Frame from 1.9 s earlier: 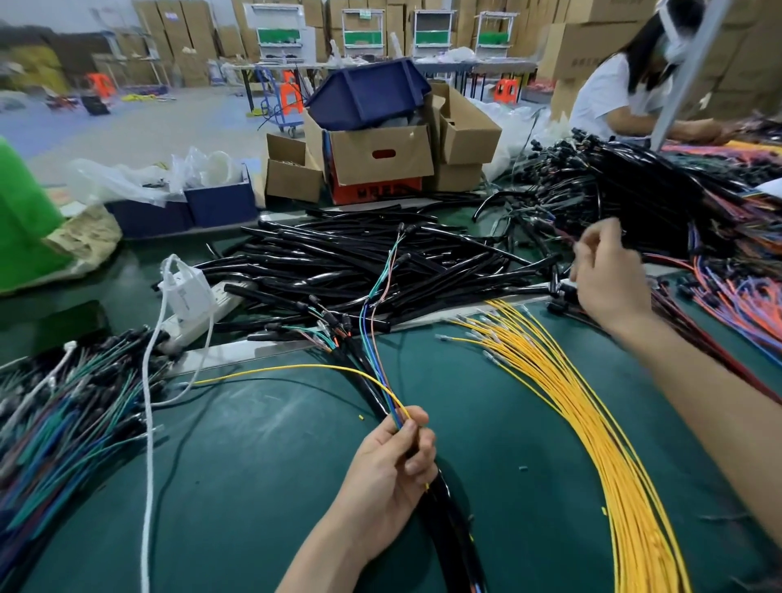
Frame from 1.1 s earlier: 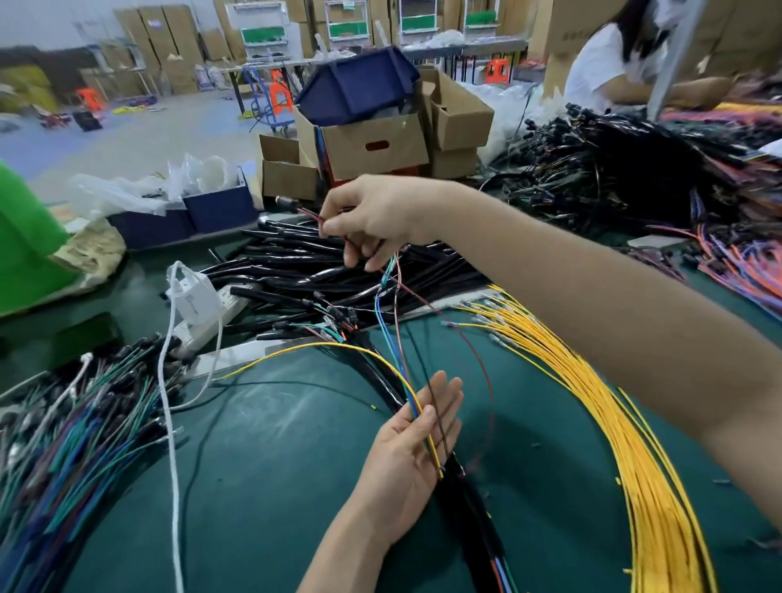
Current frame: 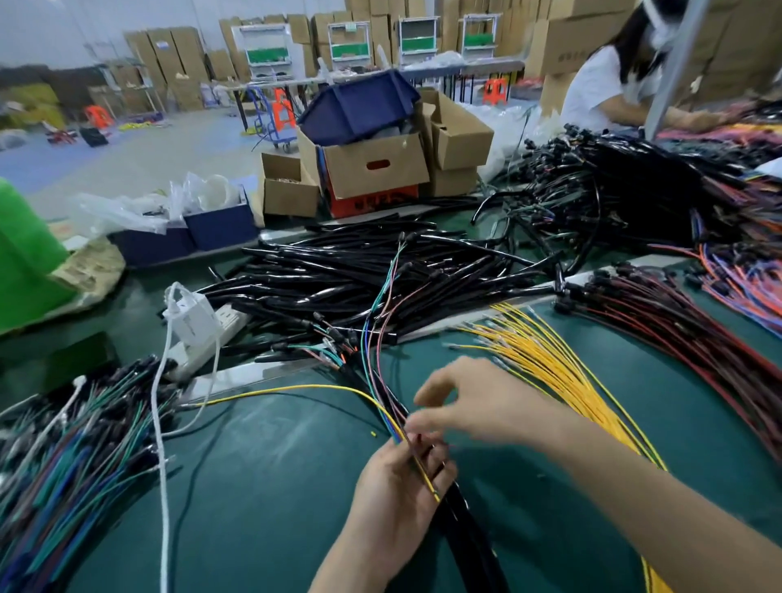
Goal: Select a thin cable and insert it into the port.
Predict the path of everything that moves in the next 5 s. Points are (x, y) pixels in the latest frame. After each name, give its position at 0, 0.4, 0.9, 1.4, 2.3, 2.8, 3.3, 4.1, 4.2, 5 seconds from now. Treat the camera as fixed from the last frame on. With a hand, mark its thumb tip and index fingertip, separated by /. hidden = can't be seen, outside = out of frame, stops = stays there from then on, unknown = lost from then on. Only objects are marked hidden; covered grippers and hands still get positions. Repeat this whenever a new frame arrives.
multicolored wire bundle: (373, 385) (379, 388) (386, 390) (386, 389) (400, 401) (394, 397) (396, 400) (392, 394) (388, 391) (387, 390)
red and black wire pair: (380, 348) (385, 356) (399, 357) (393, 366) (400, 379) (393, 374) (393, 371) (392, 369) (390, 367) (387, 366)
orange and blue wire pair: hidden hidden hidden hidden hidden hidden hidden (731, 202) (656, 176) (509, 387)
left hand: (428, 435)/(441, 418) (421, 438)/(443, 427) (426, 434)/(446, 431) (432, 427)/(443, 429) (478, 473)/(463, 446) (449, 463)/(459, 450) (453, 467)/(464, 454) (458, 463)/(468, 452) (466, 457)/(465, 452) (456, 461)/(461, 451)
right hand: (400, 420)/(415, 408) (426, 491)/(425, 453) (415, 467)/(416, 458) (430, 469)/(418, 474) (465, 484)/(473, 486) (749, 326)/(733, 326) outside outside outside (666, 388)/(633, 374)

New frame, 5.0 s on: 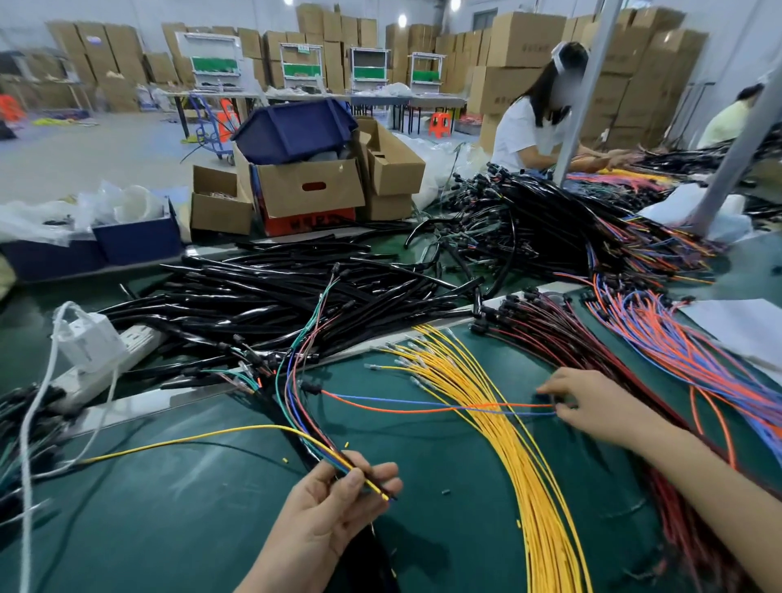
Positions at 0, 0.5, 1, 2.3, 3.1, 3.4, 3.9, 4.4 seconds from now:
multicolored wire bundle: (296, 416) (291, 420) (288, 421) (358, 305) (422, 390) (431, 388) (434, 390) (444, 385)
red and black wire pair: (297, 391) (295, 397) (290, 400) hidden (381, 464) (391, 452) (392, 451) hidden
orange and blue wire pair: (428, 407) (436, 416) (313, 336) (337, 304) (504, 434) (513, 431) (515, 435) (522, 434)
left hand: (361, 485)/(368, 475) (359, 483)/(366, 474) (359, 477)/(366, 465) (324, 386)/(324, 407) (318, 450)/(328, 443) (318, 439)/(312, 411) (338, 442)/(334, 416) (336, 421)/(349, 411)
right hand: (558, 403)/(533, 392) (578, 427)/(575, 427) (373, 416)/(374, 423) (293, 381)/(264, 326) (343, 465)/(336, 451) (358, 444)/(355, 437) (356, 446)/(356, 447) (365, 435)/(363, 429)

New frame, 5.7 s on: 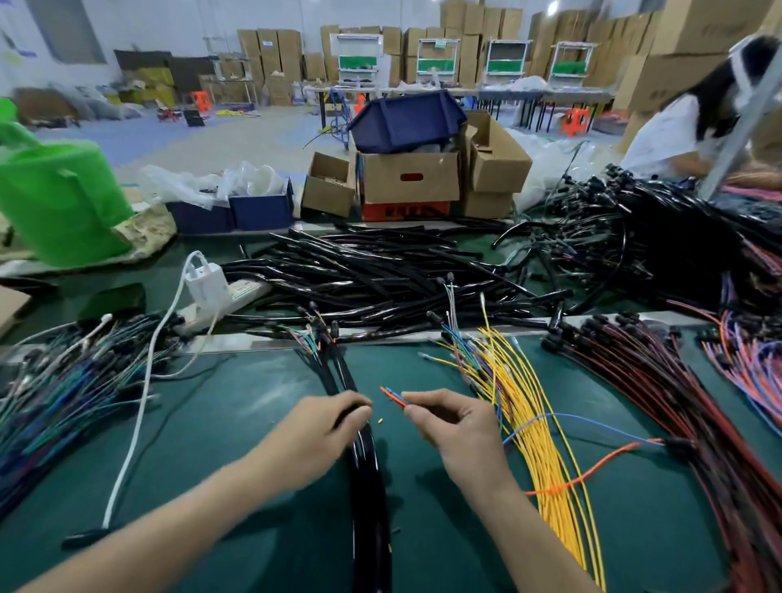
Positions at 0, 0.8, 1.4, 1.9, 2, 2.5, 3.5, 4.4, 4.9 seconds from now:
multicolored wire bundle: (491, 385) (480, 387) (488, 396) (486, 392) (485, 392) (481, 394) (482, 396) (482, 395) (466, 388)
orange and blue wire pair: (586, 465) (585, 479) (599, 478) (602, 475) (601, 477) (589, 485) (584, 486) (576, 492) (556, 464)
black cable sleeve: (220, 479) (233, 500) (230, 492) (215, 496) (214, 500) (258, 504) (257, 539) (174, 498) (369, 416)
left hand: (364, 407)/(375, 407) (374, 434)/(389, 432) (386, 461)/(375, 480) (390, 472)/(371, 493) (391, 476)/(368, 497) (377, 467)/(376, 508) (370, 456)/(391, 462) (375, 455)/(367, 447) (386, 420)/(380, 413)
right hand: (404, 408)/(399, 400) (405, 433)/(386, 428) (405, 451)/(386, 454) (395, 465)/(393, 464) (397, 469)/(391, 465) (384, 476)/(381, 467) (387, 454)/(391, 452) (383, 449)/(388, 448) (384, 427)/(396, 436)

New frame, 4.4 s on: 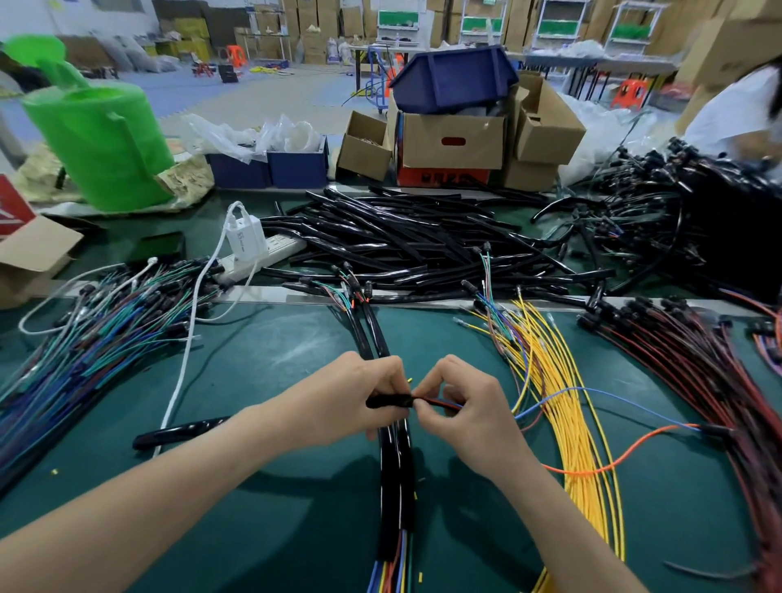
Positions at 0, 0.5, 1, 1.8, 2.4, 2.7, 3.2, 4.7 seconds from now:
multicolored wire bundle: (519, 361) (505, 353) (482, 317) (536, 260) (523, 300) (435, 318) (553, 316) hidden
orange and blue wire pair: (611, 462) (593, 433) (533, 379) (540, 259) (459, 306) (432, 321) hidden hidden
black cable sleeve: (220, 425) (403, 371) (405, 353) (366, 294) (124, 470) (363, 312) hidden hidden
left hand: (406, 408)/(401, 400) (420, 376)/(414, 370) (407, 359)/(394, 352) (382, 299)/(360, 318) (383, 318)/(371, 360) (346, 307)/(329, 340) (418, 332)/(390, 349) unknown
right hand: (414, 404)/(421, 403) (421, 381)/(428, 393) (378, 356)/(399, 327) (331, 242)/(375, 254) (294, 358)/(340, 250) (402, 325)/(418, 293) (405, 385)/(421, 324) unknown

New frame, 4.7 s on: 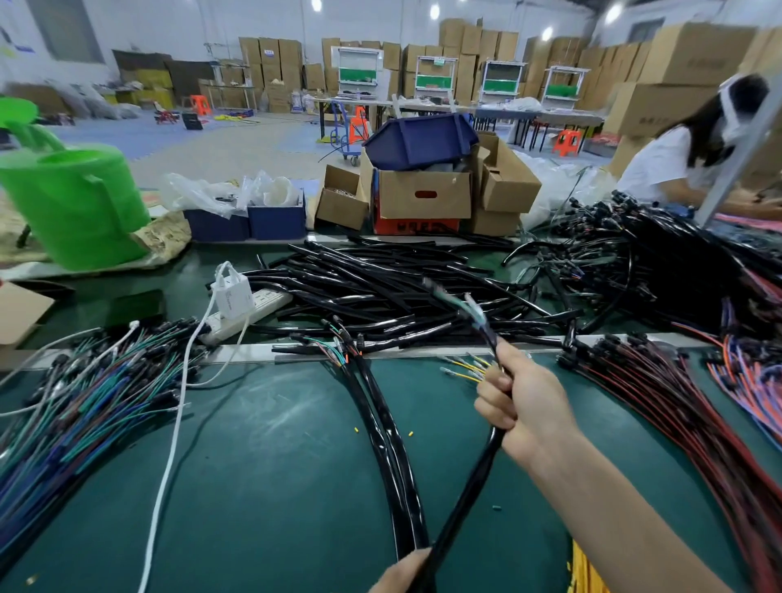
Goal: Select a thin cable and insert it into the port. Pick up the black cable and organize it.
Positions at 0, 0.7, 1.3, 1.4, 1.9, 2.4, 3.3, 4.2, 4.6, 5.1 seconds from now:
blue, green and brown wire bundle: hidden hidden hidden hidden hidden hidden (109, 357) (21, 368) outside (341, 405)

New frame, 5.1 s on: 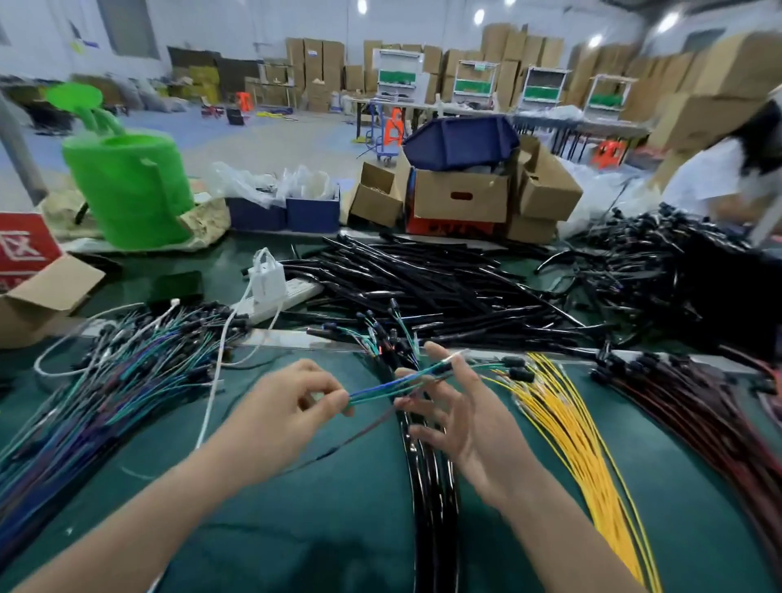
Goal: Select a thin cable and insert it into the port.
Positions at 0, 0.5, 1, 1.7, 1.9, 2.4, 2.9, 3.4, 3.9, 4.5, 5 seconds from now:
blue, green and brown wire bundle: (373, 393) (409, 391) (444, 328) (426, 370) (432, 377) (419, 384) (400, 386) (392, 371) (376, 364) stops
single yellow wire: hidden hidden hidden (567, 482) (505, 431) (427, 377) (408, 388) (400, 372) (376, 364) stops
left hand: (345, 392)/(350, 417) (345, 419)/(368, 429) (425, 429)/(453, 431) (436, 432)/(451, 435) (443, 442)/(464, 432) (435, 435)/(447, 434) (415, 419)/(427, 419) (420, 413)/(430, 411) (395, 394)/(403, 390) (425, 417)/(434, 406) (419, 410)/(425, 401)
right hand: (452, 355)/(418, 345) (469, 338)/(453, 350) (487, 242)/(492, 249) (541, 419)/(545, 434) (491, 296)/(494, 304) (451, 314)/(448, 330) (419, 476)/(427, 477) (413, 449)/(409, 432) (433, 444)/(435, 442) (441, 432)/(444, 437) (436, 429)/(438, 428)

